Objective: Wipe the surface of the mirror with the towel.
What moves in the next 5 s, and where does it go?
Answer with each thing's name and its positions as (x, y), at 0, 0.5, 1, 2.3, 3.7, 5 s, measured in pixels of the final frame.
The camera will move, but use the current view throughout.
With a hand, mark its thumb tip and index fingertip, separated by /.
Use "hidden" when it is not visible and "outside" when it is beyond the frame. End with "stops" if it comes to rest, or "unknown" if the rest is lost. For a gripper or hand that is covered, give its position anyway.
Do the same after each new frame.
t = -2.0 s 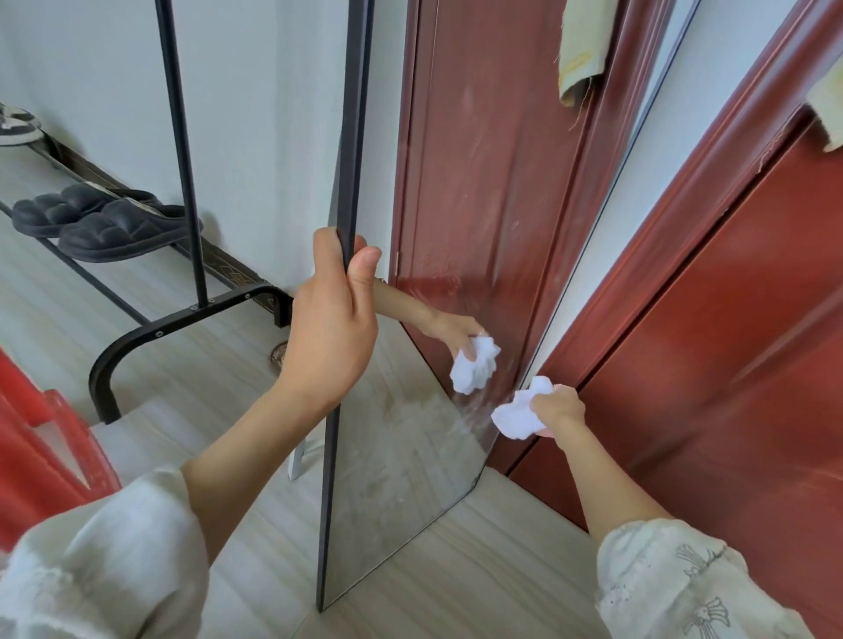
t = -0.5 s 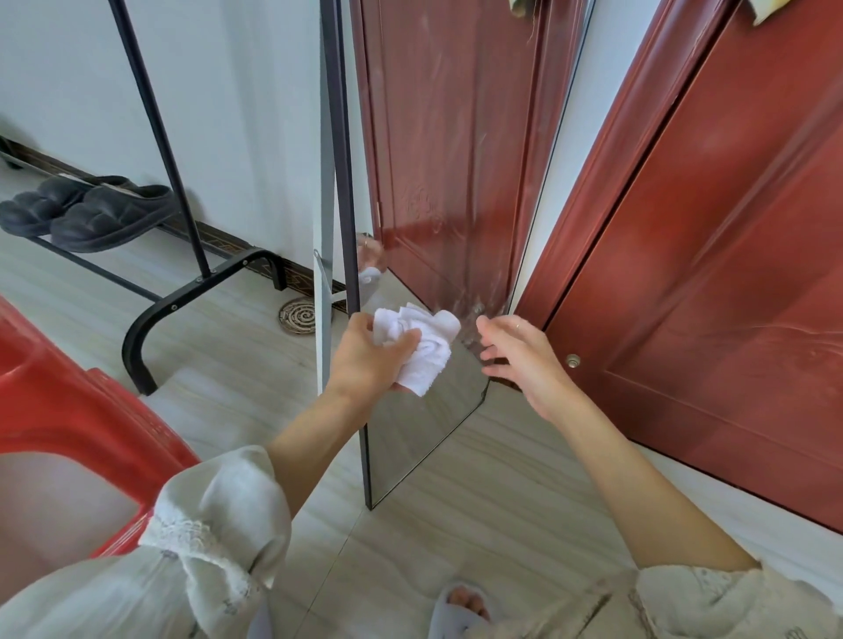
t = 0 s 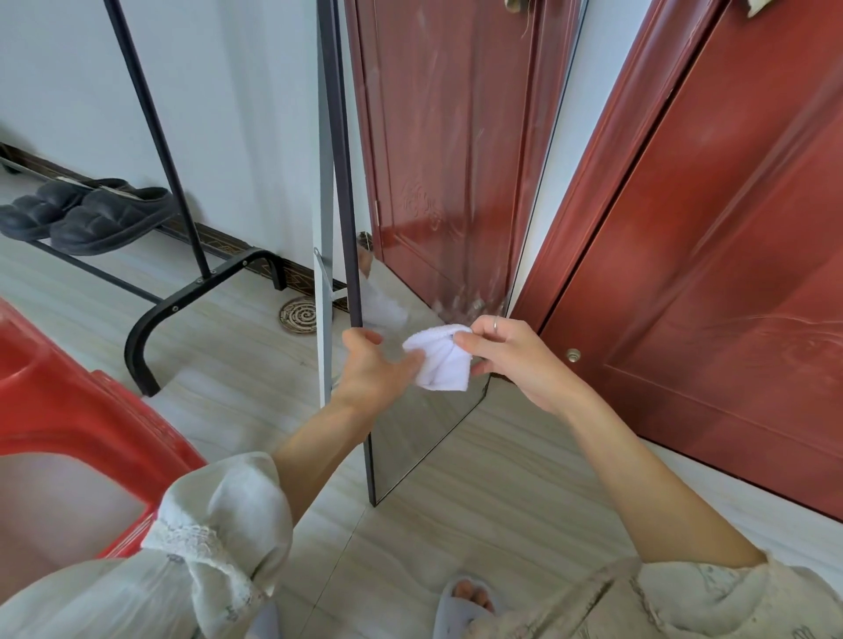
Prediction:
white towel: (441, 358) (455, 384) (484, 390) (430, 382) (440, 384) (423, 386)
left hand: (421, 345)/(383, 337) (421, 363)/(410, 340) (459, 366)/(429, 344) (420, 322)/(412, 329) (423, 373)/(422, 361) (352, 251)/(357, 290)
right hand: (452, 338)/(465, 354) (468, 337)/(489, 355) (484, 332)/(475, 349) (442, 386)/(437, 370) (435, 380)/(414, 350) (425, 388)/(426, 365)

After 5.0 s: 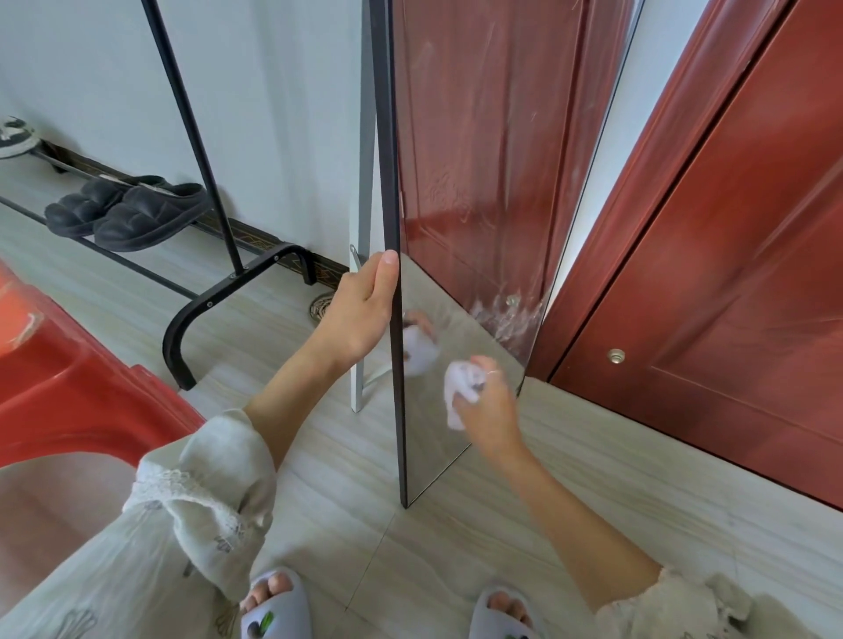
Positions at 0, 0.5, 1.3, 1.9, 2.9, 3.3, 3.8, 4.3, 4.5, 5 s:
white towel: (461, 390) (455, 342) (474, 313) (505, 270) (509, 330) (539, 325) (505, 384) (557, 269) (524, 358) (563, 288)
left hand: (392, 248)/(395, 290) (406, 263)/(393, 296) (399, 266)/(396, 291) (397, 266)/(398, 288) (402, 344)/(407, 359) (404, 341)/(405, 364) (402, 344)/(406, 365) (405, 344)/(408, 365) (406, 345)/(409, 364) (407, 357)/(415, 374)
right hand: (464, 392)/(464, 367) (449, 329)/(470, 328) (468, 307)/(492, 297) (511, 264)/(519, 264) (502, 325)/(516, 324) (544, 318)/(551, 315) (504, 374)/(512, 377) (556, 268)/(561, 270) (525, 357)/(534, 359) (567, 289)/(571, 292)

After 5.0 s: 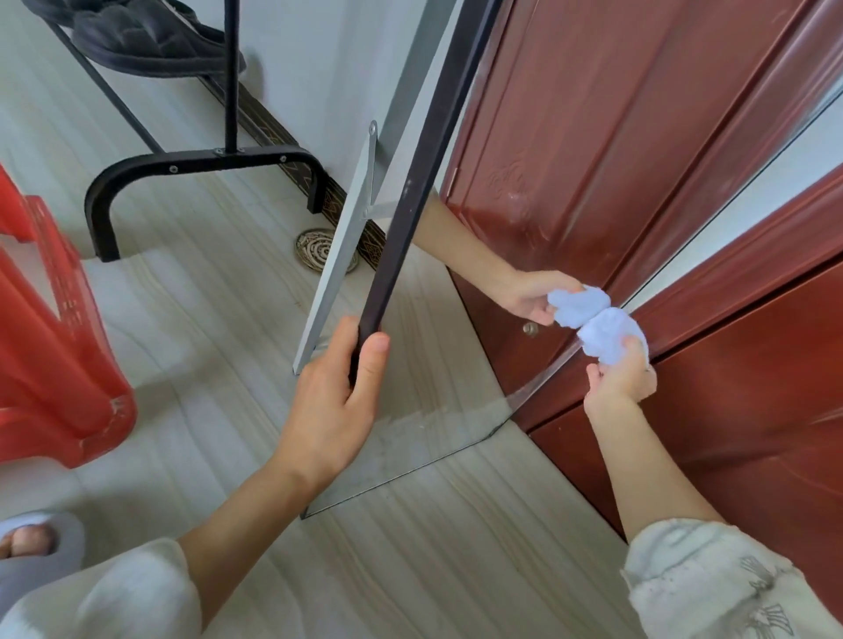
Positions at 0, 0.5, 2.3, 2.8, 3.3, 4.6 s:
white towel: (611, 336) (541, 382) hidden hidden (421, 410) (372, 444)
left hand: (384, 331)/(385, 363) (385, 336)/(389, 369) (381, 338)/(382, 368) (377, 335)/(383, 364) (379, 332)/(384, 362) (347, 394)/(366, 416)
right hand: (618, 339)/(617, 344) (539, 392)/(539, 392) unknown

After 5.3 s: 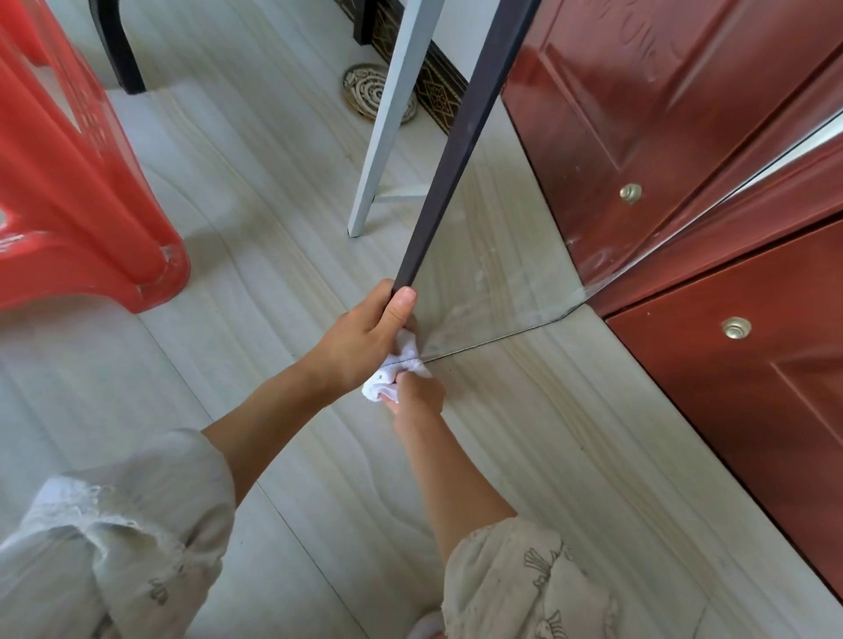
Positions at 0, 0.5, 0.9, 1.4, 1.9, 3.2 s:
white towel: (393, 378) (513, 279) (434, 363) (484, 349) (503, 330) (555, 313)
left hand: (415, 284)/(421, 319) (408, 286)/(403, 324) (411, 290)/(416, 312) (408, 312)/(402, 317) stops
right hand: (395, 376)/(397, 371) (515, 273)/(529, 268) (432, 362)/(442, 361) (492, 347)/(499, 341) (506, 334)/(508, 321) (557, 305)/(563, 304)

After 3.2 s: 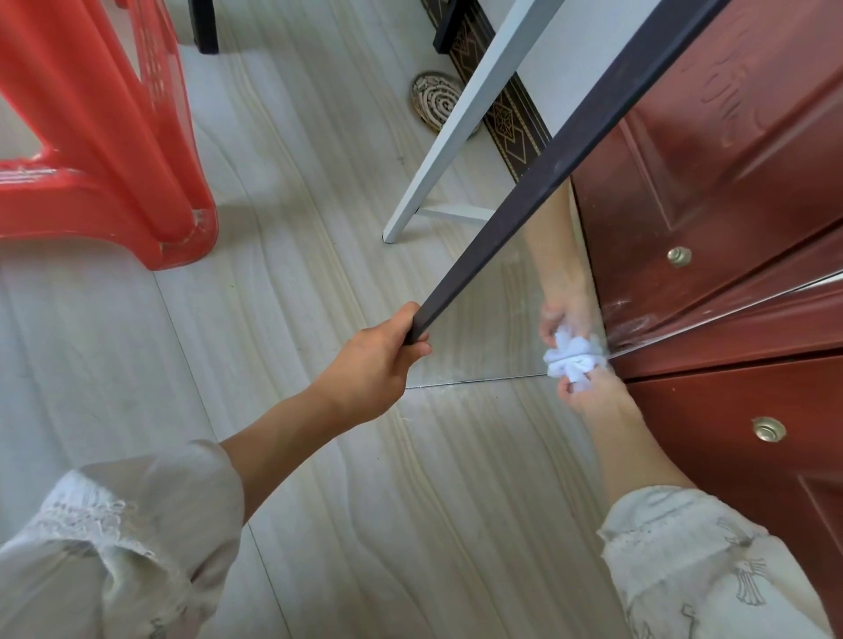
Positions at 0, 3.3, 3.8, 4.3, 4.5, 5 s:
white towel: (577, 368) (572, 373) (462, 390) (374, 402) (396, 391) (475, 338)
left hand: (423, 337)/(423, 337) (410, 349)/(408, 343) (406, 353)/(408, 332) (445, 338)/(424, 348) (451, 317)/(445, 334) (490, 244)/(520, 275)
right hand: (581, 360)/(587, 360) (580, 371)/(586, 364) (463, 397)/(469, 388) (374, 404)/(386, 393) (400, 388)/(398, 378) (476, 321)/(469, 307)

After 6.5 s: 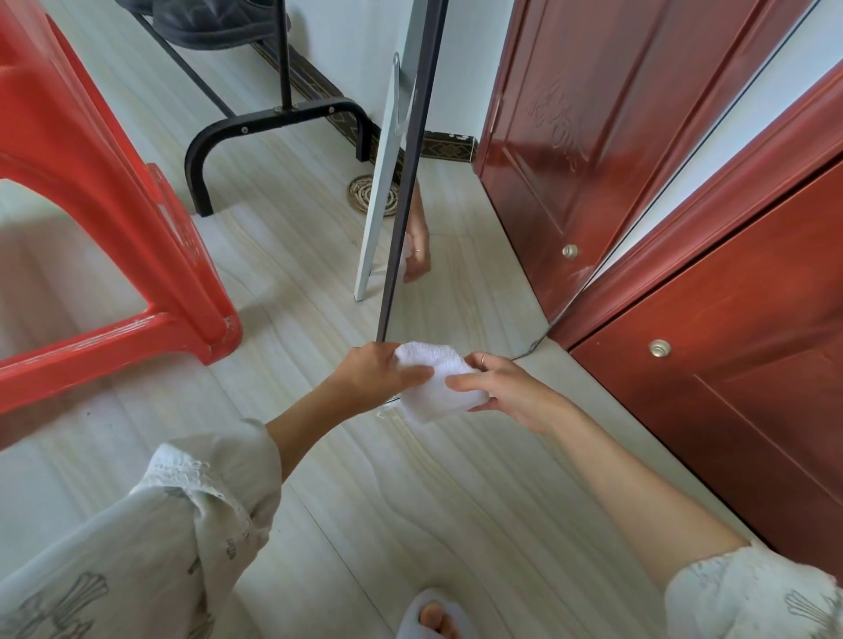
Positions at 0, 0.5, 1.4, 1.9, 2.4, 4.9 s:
white towel: (435, 381) (441, 389) (488, 335) (433, 323) (520, 284) (517, 268)
left hand: (430, 367)/(411, 378) (420, 357)/(400, 370) (377, 341)/(366, 353) (391, 304)/(392, 284) (395, 308)/(401, 288) (408, 314)/(402, 314)
right hand: (443, 382)/(450, 379) (444, 366)/(427, 387) (492, 351)/(500, 333) (431, 348)/(419, 322) (521, 296)/(525, 273) (510, 253)/(532, 249)

